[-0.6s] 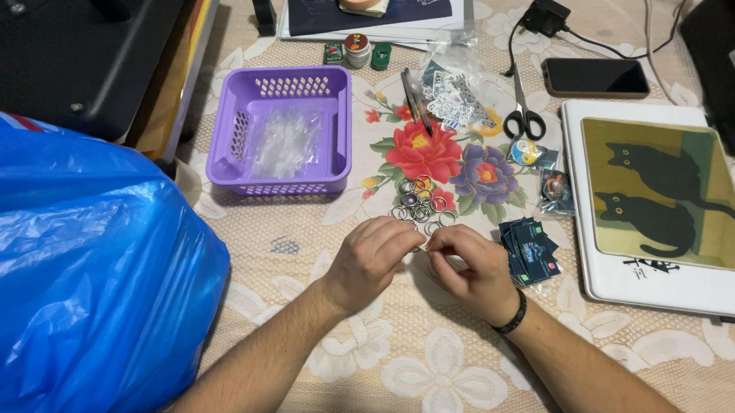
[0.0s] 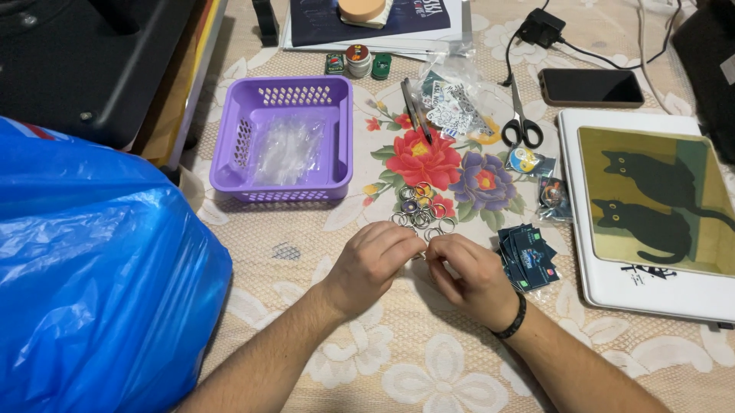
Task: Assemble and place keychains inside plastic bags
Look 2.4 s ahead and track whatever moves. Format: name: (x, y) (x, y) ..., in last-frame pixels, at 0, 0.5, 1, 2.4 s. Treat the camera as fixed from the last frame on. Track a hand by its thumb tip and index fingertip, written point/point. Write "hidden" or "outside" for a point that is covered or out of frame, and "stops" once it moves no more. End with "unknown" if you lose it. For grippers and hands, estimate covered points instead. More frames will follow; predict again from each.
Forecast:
left hand: (416, 249)/(427, 244) (418, 257)/(421, 250) (417, 257)/(420, 251) (420, 256)/(416, 255)
right hand: (429, 257)/(428, 257) (432, 244)/(423, 236) (426, 254)/(416, 247) (434, 247)/(429, 233)

